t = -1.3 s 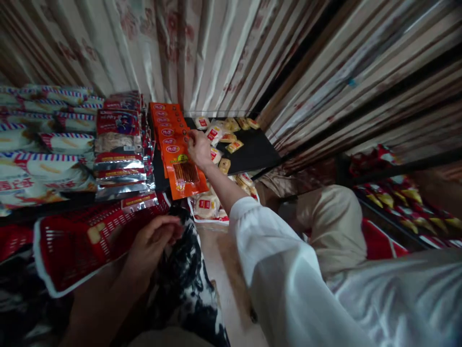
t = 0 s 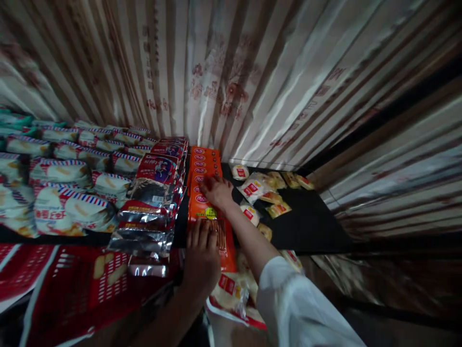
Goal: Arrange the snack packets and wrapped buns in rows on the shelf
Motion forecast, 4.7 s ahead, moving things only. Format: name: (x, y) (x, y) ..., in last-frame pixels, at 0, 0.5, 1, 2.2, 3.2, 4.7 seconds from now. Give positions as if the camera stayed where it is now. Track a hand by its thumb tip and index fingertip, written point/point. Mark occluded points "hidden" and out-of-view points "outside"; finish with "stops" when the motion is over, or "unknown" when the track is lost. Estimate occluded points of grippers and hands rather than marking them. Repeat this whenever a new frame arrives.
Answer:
left hand: (213, 243)/(216, 230) (213, 241)/(216, 228) (214, 244)/(216, 232) (213, 244)/(216, 230) (223, 226)/(218, 210) (227, 231)/(221, 212)
right hand: (201, 184)/(206, 177) (191, 187)/(189, 178) (229, 195)/(225, 187) (222, 207)/(219, 198) (216, 190)/(217, 181) (198, 185)/(207, 173)

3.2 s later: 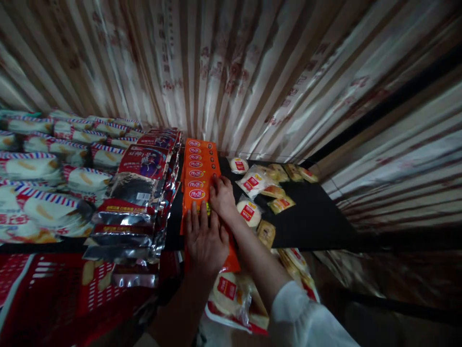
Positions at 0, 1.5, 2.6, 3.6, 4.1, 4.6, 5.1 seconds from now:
right hand: (213, 186)/(214, 176) (193, 181)/(203, 167) (193, 167)/(198, 165) unknown

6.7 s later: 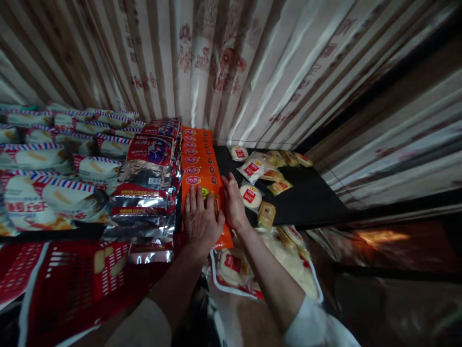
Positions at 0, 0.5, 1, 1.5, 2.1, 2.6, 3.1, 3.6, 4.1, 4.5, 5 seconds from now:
left hand: (219, 211)/(211, 193) (219, 211)/(210, 193) (218, 210)/(210, 193) (218, 212)/(211, 196) (217, 210)/(211, 194) (217, 210)/(211, 194) (220, 208)/(211, 196) (220, 211)/(212, 194) (227, 207)/(215, 186) (197, 320)/(213, 289) outside/(107, 335)
right hand: (232, 181)/(230, 173) (236, 186)/(233, 179) (230, 187)/(231, 178) (193, 172)/(200, 159) (192, 165)/(201, 154) (191, 163)/(200, 153) (186, 163)/(192, 153) (227, 187)/(220, 183) (261, 315)/(253, 297) (251, 320)/(241, 293) (237, 336)/(230, 301)

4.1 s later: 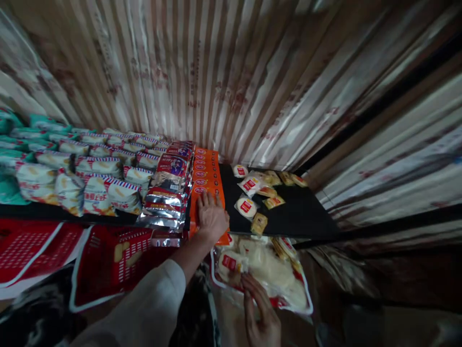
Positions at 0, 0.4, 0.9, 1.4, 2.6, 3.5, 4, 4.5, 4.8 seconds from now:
left hand: (225, 211)/(217, 195) (198, 266)/(208, 253) (118, 316)/(131, 296) (122, 299)/(139, 281) outside outside/(142, 332) outside outside outside/(194, 334)
right hand: (245, 293)/(239, 279) (234, 287)/(230, 272) (223, 296)/(221, 276) (228, 286)/(225, 274) unknown

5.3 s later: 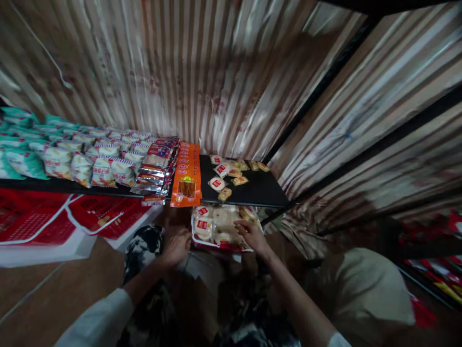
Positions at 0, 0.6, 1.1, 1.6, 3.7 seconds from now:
wrapped round white bun with red label: (203, 227) (203, 227) (205, 227) (233, 224) hidden
left hand: (188, 240)/(193, 235) (200, 231)/(204, 217) (205, 229)/(206, 218) (225, 228)/(225, 214) (209, 166)/(209, 163)
right hand: (236, 224)/(232, 224) (231, 241)/(231, 230) (233, 233)/(232, 235) (246, 219)/(242, 222) unknown

